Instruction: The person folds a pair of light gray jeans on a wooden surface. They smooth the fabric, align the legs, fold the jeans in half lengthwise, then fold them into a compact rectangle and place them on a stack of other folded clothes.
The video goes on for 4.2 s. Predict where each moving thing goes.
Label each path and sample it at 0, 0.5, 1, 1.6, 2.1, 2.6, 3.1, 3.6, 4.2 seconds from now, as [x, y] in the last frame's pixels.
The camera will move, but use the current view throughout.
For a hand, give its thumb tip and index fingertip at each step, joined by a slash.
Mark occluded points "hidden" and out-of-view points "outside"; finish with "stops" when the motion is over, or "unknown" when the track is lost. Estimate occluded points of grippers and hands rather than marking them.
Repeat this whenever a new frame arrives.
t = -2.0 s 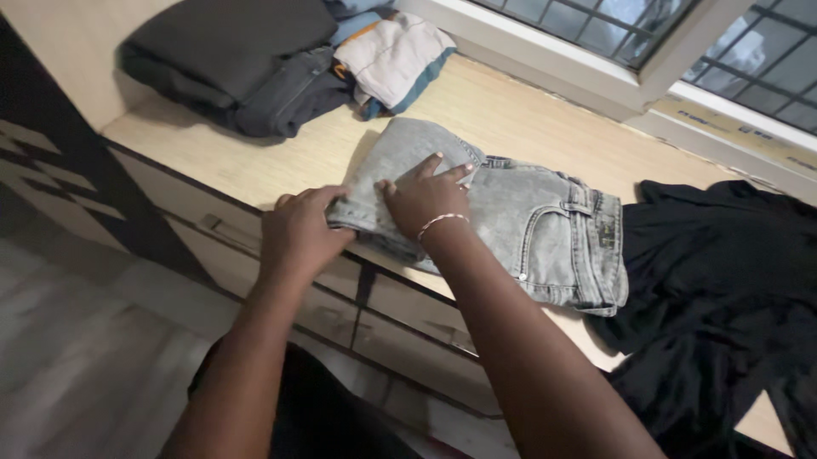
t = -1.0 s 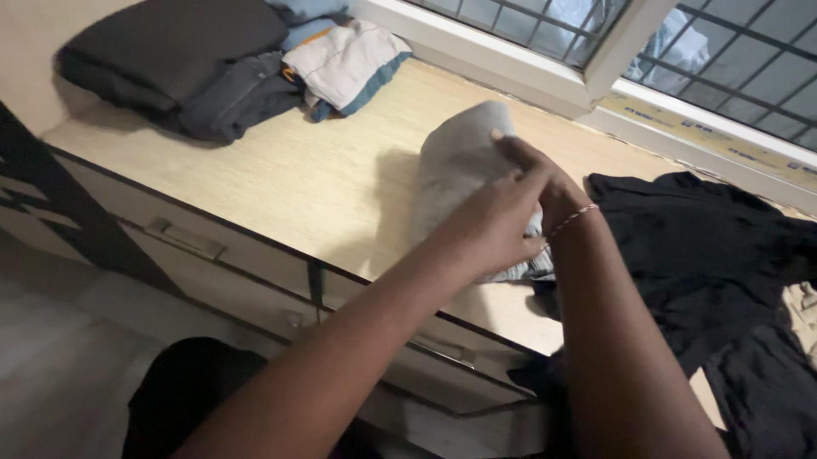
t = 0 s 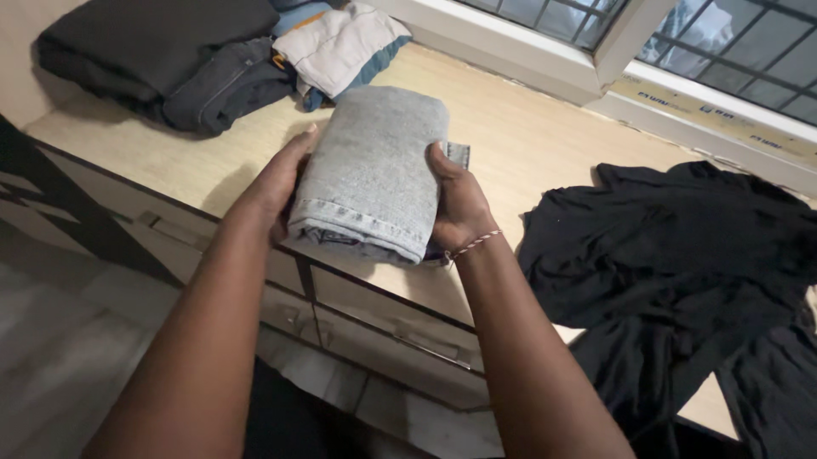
light gray jeans: [373, 172] [384, 166] [399, 182] [396, 184] [414, 206] [411, 210] [384, 177] [373, 154] [376, 153]
left hand: [313, 130]/[345, 160] [326, 135]/[361, 151] [355, 158]/[361, 170] [357, 149]/[358, 164] [436, 199]/[406, 139] [438, 224]/[431, 155] [369, 148]/[337, 122] [360, 208]/[310, 131] [360, 209]/[303, 130]
right hand: [437, 142]/[403, 145] [443, 133]/[407, 132] [459, 158]/[438, 169] [451, 190]/[431, 186] [491, 166]/[464, 173] [462, 157]/[479, 167] [456, 158]/[464, 179] [443, 157]/[458, 169] [398, 199]/[444, 169]

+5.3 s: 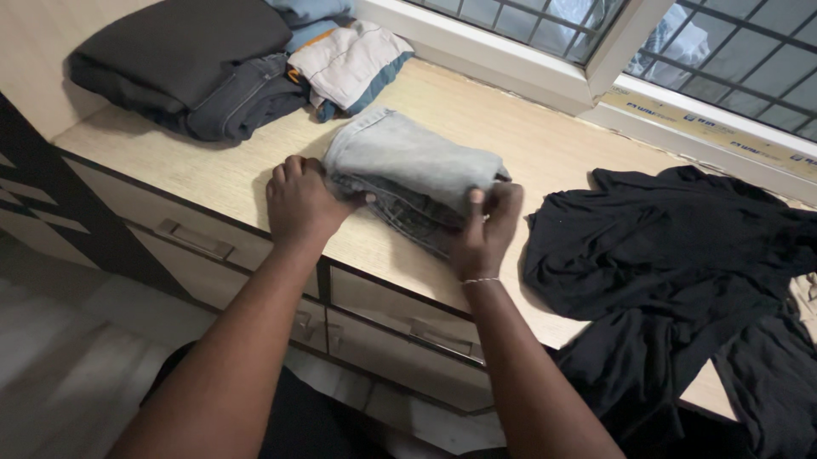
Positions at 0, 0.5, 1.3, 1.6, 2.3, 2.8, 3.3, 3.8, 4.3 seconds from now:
light gray jeans: [415, 176] [408, 173] [393, 163] [392, 156] [394, 153] [395, 151] [391, 145] [387, 154] [360, 118]
left hand: [373, 201]/[314, 168] [326, 183]/[311, 169] [405, 230]/[384, 179] [375, 213]/[373, 164] [433, 235]/[412, 170] [403, 217]/[398, 175] [376, 172]/[351, 149] [362, 154]/[307, 158] [302, 85]/[288, 88]
right hand: [475, 190]/[486, 200] [417, 239]/[433, 239] [470, 209]/[489, 162] [458, 220]/[448, 177] [446, 206]/[451, 200] [436, 216]/[435, 210] [410, 158]/[411, 155] [419, 147]/[458, 143] [412, 97]/[406, 113]

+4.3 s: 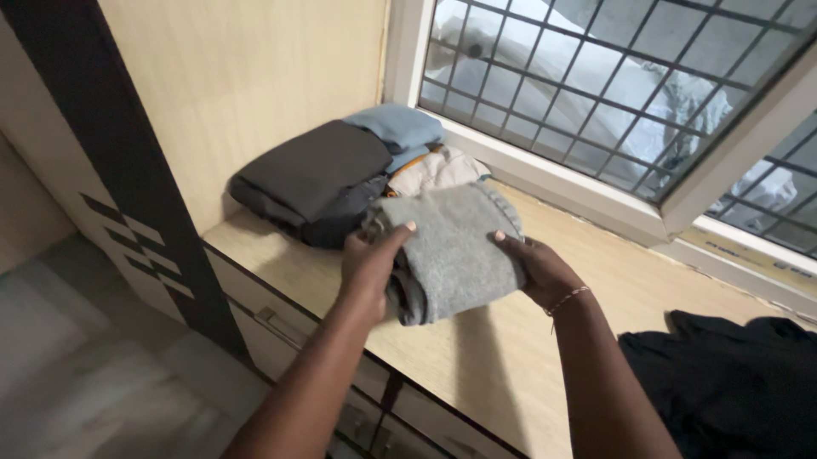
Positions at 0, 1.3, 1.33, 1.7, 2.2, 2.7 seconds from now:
light gray jeans: [449, 249] [308, 163] [309, 163] [312, 167] [312, 162] [313, 153]
left hand: [410, 225]/[394, 221] [306, 154]/[295, 131] [307, 153]/[296, 129] [312, 152]/[297, 129] [306, 148]/[297, 138] [307, 146]/[296, 134]
right hand: [498, 234]/[487, 242] [302, 152]/[300, 126] [304, 156]/[300, 127] [303, 152]/[303, 125] [310, 154]/[315, 127] [336, 178]/[341, 150]

